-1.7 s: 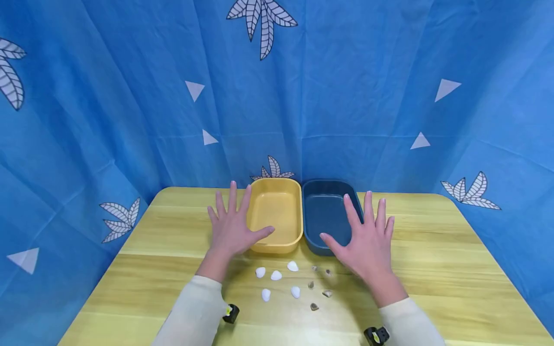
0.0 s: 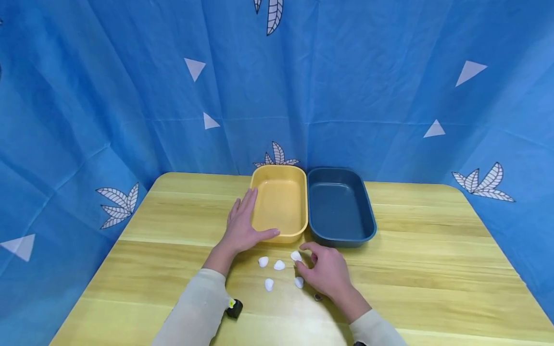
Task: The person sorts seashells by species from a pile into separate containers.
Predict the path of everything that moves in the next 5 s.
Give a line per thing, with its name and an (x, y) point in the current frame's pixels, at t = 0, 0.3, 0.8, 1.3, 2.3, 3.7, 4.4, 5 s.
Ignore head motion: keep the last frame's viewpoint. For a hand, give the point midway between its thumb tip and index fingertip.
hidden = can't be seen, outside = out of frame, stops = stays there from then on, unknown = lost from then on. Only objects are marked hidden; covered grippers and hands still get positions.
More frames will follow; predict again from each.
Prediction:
white seashell: (296, 256) (295, 257) (296, 257) (296, 258) (296, 261) (298, 262) (294, 256) (297, 234)
right hand: (299, 255) (298, 257) (297, 258) (297, 259) (298, 262) (299, 263) (296, 256) (300, 235)

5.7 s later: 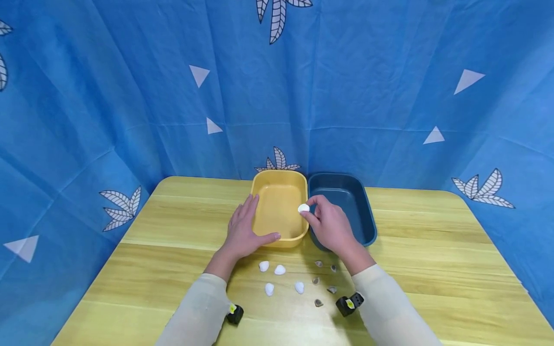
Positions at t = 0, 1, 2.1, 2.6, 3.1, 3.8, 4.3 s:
white seashell: (304, 208) (297, 192) hidden (296, 194) stops
right hand: (305, 208) (300, 193) (298, 194) (300, 193) (303, 194) (302, 221) (305, 241)

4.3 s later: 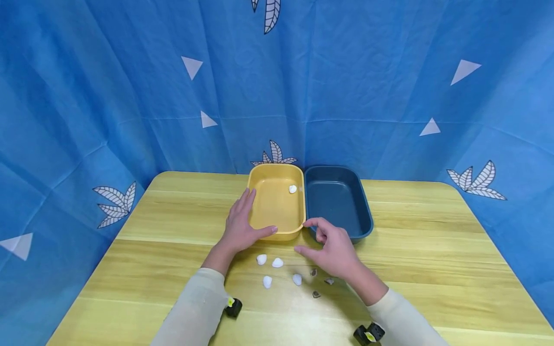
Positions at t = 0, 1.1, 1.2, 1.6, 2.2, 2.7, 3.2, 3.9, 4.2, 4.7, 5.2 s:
white seashell: (297, 280) (297, 280) (297, 280) (297, 279) (298, 280) (298, 280) (298, 273) (293, 240) (290, 223) (285, 203) (287, 187)
right hand: (301, 237) (301, 277) (300, 278) (300, 279) (300, 280) (300, 279) (300, 274) (296, 241) (293, 224) (288, 203) (290, 187)

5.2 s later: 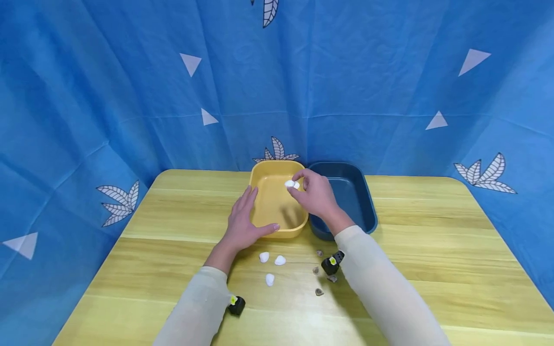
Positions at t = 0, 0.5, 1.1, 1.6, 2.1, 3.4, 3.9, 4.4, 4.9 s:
white seashell: (289, 184) (291, 182) (292, 186) (295, 202) stops
right hand: (292, 184) (295, 184) (295, 186) (294, 185) (296, 183) (294, 222) (292, 244) (285, 260) (283, 267)

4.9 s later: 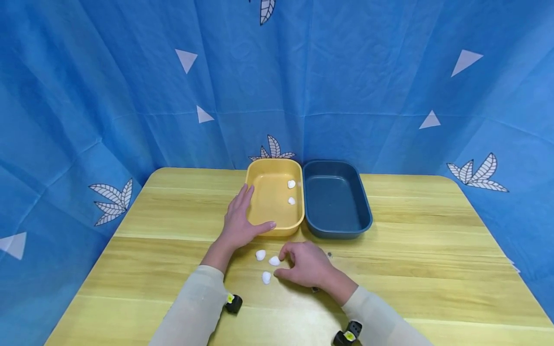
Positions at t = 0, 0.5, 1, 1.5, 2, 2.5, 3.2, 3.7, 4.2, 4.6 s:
white seashell: (274, 260) (272, 262) (276, 262) (276, 263) (278, 264) (281, 254) (281, 216) (285, 186) (283, 177) (282, 177)
right hand: (279, 266) (276, 261) (278, 263) (278, 264) (279, 265) (282, 255) (284, 217) (287, 187) (285, 178) (285, 177)

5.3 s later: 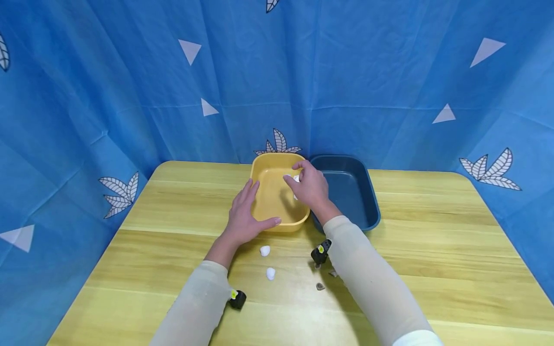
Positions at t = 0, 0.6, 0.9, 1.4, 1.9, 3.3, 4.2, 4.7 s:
right hand: (291, 172) (294, 170) (296, 168) (298, 178) (291, 209) (272, 273) (275, 273) (276, 272)

